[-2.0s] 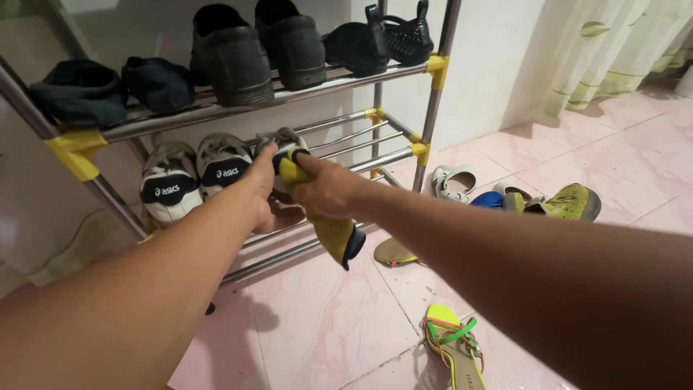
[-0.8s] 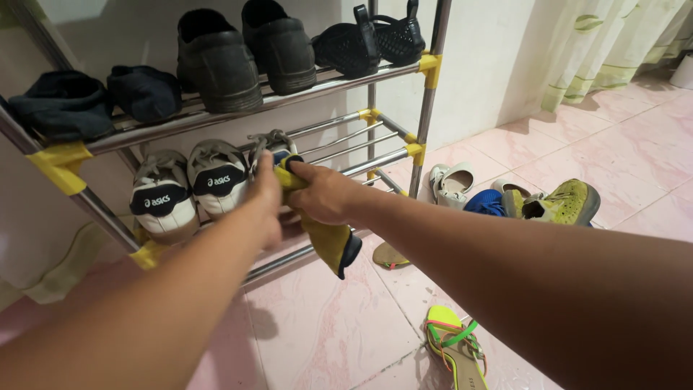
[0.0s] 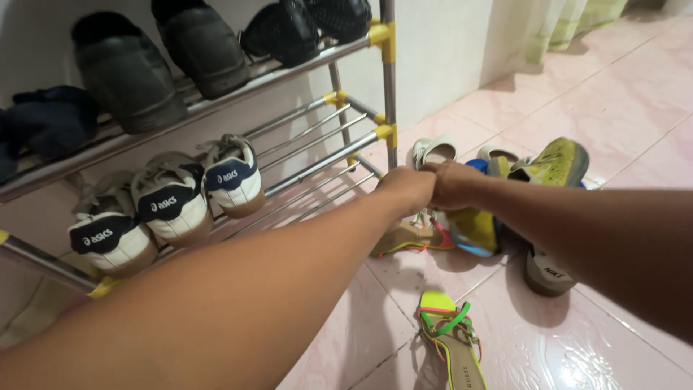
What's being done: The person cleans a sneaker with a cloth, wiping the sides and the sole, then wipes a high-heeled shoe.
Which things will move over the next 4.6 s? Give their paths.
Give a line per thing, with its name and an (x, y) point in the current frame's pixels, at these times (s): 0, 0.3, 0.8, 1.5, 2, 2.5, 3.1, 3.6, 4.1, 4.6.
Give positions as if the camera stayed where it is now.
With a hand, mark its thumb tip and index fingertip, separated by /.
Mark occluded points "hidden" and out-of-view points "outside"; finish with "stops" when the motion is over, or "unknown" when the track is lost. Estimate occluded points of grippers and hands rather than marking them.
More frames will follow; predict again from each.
yellow and black cloth: (472, 227) (478, 219) (486, 228) (488, 238) (472, 251) (483, 283) (487, 301) (520, 295) (573, 316) (502, 252)
white high-heeled shoe: (437, 158) (450, 156) (455, 153) (455, 156) (456, 189) (433, 232) (435, 237) (438, 242) (438, 243) (438, 233)
neon strappy high-heeled sandal: (409, 237) (409, 237) (439, 223) (439, 223) (427, 242) (421, 276) (413, 263) (420, 265) (418, 267) (424, 255)
left hand: (429, 173)/(421, 186) (436, 190)/(432, 198) (444, 180)/(436, 190) (443, 180)/(437, 192) (444, 190)/(439, 205) (451, 253)/(445, 261) (446, 292)/(431, 279) (467, 308)/(440, 275) (456, 301)/(435, 277) (458, 291)/(439, 269)
right hand: (421, 200)/(417, 177) (438, 206)/(426, 196) (448, 219)/(442, 207) (452, 223)/(454, 218) (440, 224)/(440, 221) (457, 254)/(448, 257) (465, 274)/(447, 274) (509, 248)/(520, 240) (539, 274)/(549, 269) (482, 223)/(484, 217)

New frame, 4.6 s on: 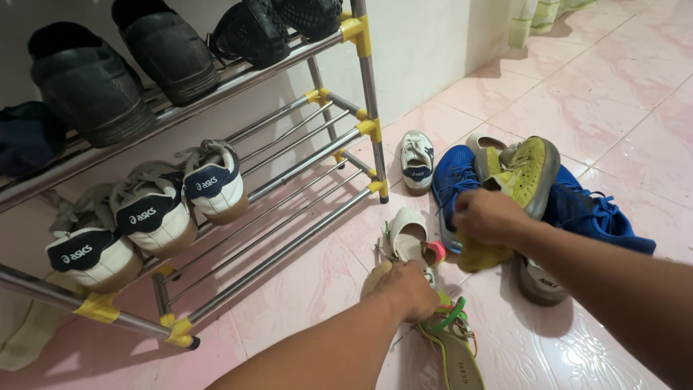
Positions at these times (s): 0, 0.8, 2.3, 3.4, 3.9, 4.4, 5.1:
yellow and black cloth: (481, 249) (478, 212) outside (366, 295) (466, 186) (460, 172) (481, 173)
white and navy Asics sneaker: (417, 161) (425, 150) hidden hidden hidden hidden hidden
white high-heeled shoe: (409, 241) (420, 228) hidden outside stops
neon strappy high-heeled sandal: (383, 277) (392, 257) outside stops
left hand: (436, 298)/(417, 275) (468, 284)/(448, 258) (366, 305)/(395, 332) (339, 276)/(375, 270) (398, 309)/(432, 294) (385, 296)/(410, 281) (408, 322)/(429, 284)
right hand: (459, 221)/(461, 214) (445, 195)/(437, 196) (389, 370)/(371, 334) (369, 338)/(371, 257) (460, 149)/(464, 79) (449, 184)/(473, 125) (508, 160)/(514, 122)

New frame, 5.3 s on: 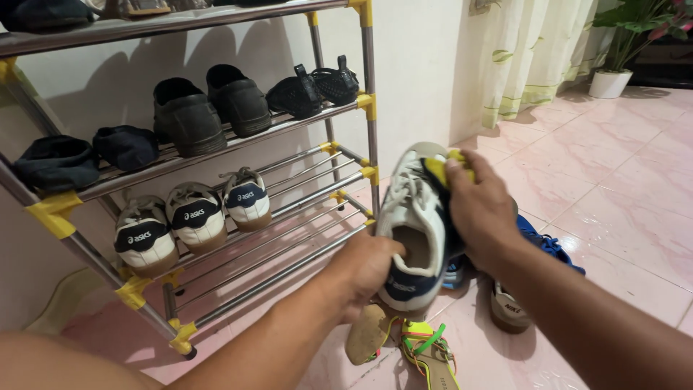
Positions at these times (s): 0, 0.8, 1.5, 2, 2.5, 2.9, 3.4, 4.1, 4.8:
yellow and black cloth: (443, 177) (430, 258) (426, 286) (473, 187) (413, 209) (456, 171) (427, 187) (404, 196) (508, 150)
white and navy Asics sneaker: (414, 227) (394, 181) (398, 210) (390, 235) (423, 280) (445, 255) (441, 261) (426, 253) (455, 234)
left hand: (403, 247)/(417, 240) (406, 222)/(385, 204) (389, 171)/(421, 209) (401, 213)/(412, 229) (445, 250)/(449, 262) (457, 252)/(448, 250) (458, 228)/(464, 236) (438, 222)/(450, 235) (464, 245)/(447, 222)
right hand: (455, 164)/(461, 156) (420, 179)/(402, 184) (413, 193)/(400, 203) (453, 157)/(448, 159) (404, 205)/(406, 183) (443, 158)/(459, 155) (416, 207)/(421, 178) (404, 209)/(404, 207) (505, 120)/(517, 127)

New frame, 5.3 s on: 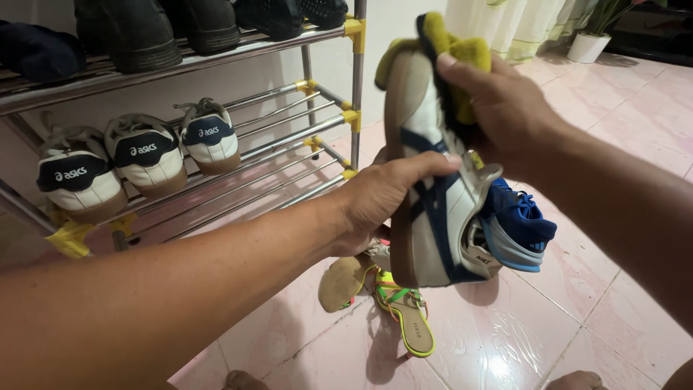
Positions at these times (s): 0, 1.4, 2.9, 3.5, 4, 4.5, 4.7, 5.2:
yellow and black cloth: (457, 74) (464, 168) (448, 124) (455, 158) (441, 133) (497, 112) (458, 96) (438, 133)
white and navy Asics sneaker: (433, 179) (425, 173) (410, 174) (408, 176) (410, 165) (412, 142) (415, 150) (402, 156)
left hand: (453, 165)/(455, 188) (420, 157)/(416, 151) (401, 160)/(402, 146) (407, 170)/(406, 123) (400, 148)/(400, 131) (407, 134)/(405, 114) (404, 131)/(408, 119) (399, 137)/(398, 118)
right hand: (446, 59)/(434, 64) (450, 150)/(445, 151) (424, 83)/(415, 70) (423, 107)/(419, 116) (412, 72)/(410, 83) (490, 56)/(488, 59) (444, 40)/(436, 35) (413, 91)/(401, 78)

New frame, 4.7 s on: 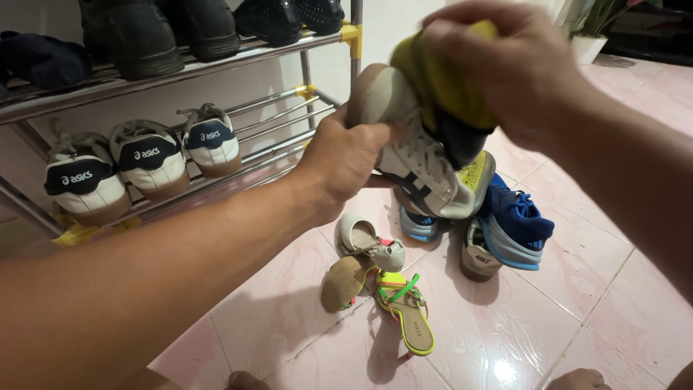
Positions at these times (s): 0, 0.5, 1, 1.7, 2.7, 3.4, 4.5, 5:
yellow and black cloth: (449, 92) (431, 128) (427, 130) (427, 145) (414, 155) (425, 157) (437, 180) (409, 165)
white and navy Asics sneaker: (409, 146) (397, 152) (398, 159) (400, 163) (397, 182) (397, 178) (391, 176) (406, 201)
left hand: (397, 128)/(402, 116) (392, 133)/(392, 115) (388, 135)/(388, 120) (390, 141)/(390, 128) (380, 152)/(394, 144) (388, 154)/(392, 144) (392, 150)/(389, 147) (375, 159)/(391, 169)
right hand: (433, 38)/(427, 33) (405, 88)/(393, 76) (402, 88)/(399, 79) (394, 94)/(383, 85) (376, 101)/(383, 85) (398, 97)/(403, 100) (408, 117)/(409, 121) (374, 105)/(376, 102)

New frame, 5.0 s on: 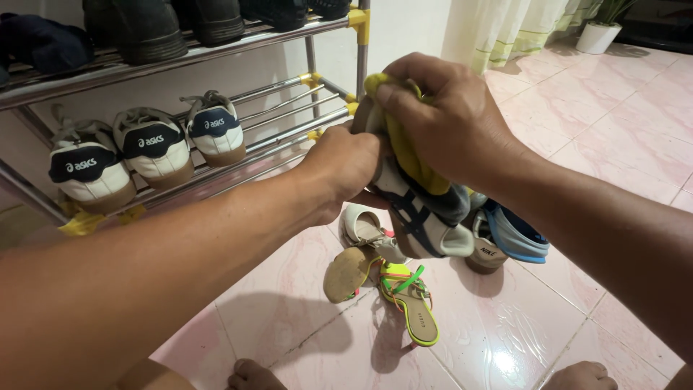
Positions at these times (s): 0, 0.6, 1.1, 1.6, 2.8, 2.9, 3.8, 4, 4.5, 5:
yellow and black cloth: (417, 152) (467, 190) (494, 224) (494, 206) (475, 127) (459, 97) (429, 77) (399, 75) (390, 94) (370, 83)
white and navy Asics sneaker: (412, 190) (402, 135) (418, 162) (419, 168) (404, 187) (406, 173) (389, 128) (373, 160) (406, 195) (391, 135)
left hand: (381, 146)/(397, 156) (397, 123)/(396, 115) (419, 151)/(420, 137) (418, 157)/(421, 191) (421, 163)/(419, 192) (418, 168)/(416, 181) (403, 172)/(390, 127) (409, 171)/(410, 137) (420, 144)/(425, 167) (403, 116)/(399, 107)
right hand: (382, 88)/(384, 86) (449, 134)/(449, 152) (450, 163)/(442, 198) (459, 159)/(452, 184) (415, 78)/(434, 67) (422, 41)/(436, 45) (416, 13)/(429, 23) (363, 86)/(393, 34) (364, 135)/(389, 40) (386, 109)/(375, 77)

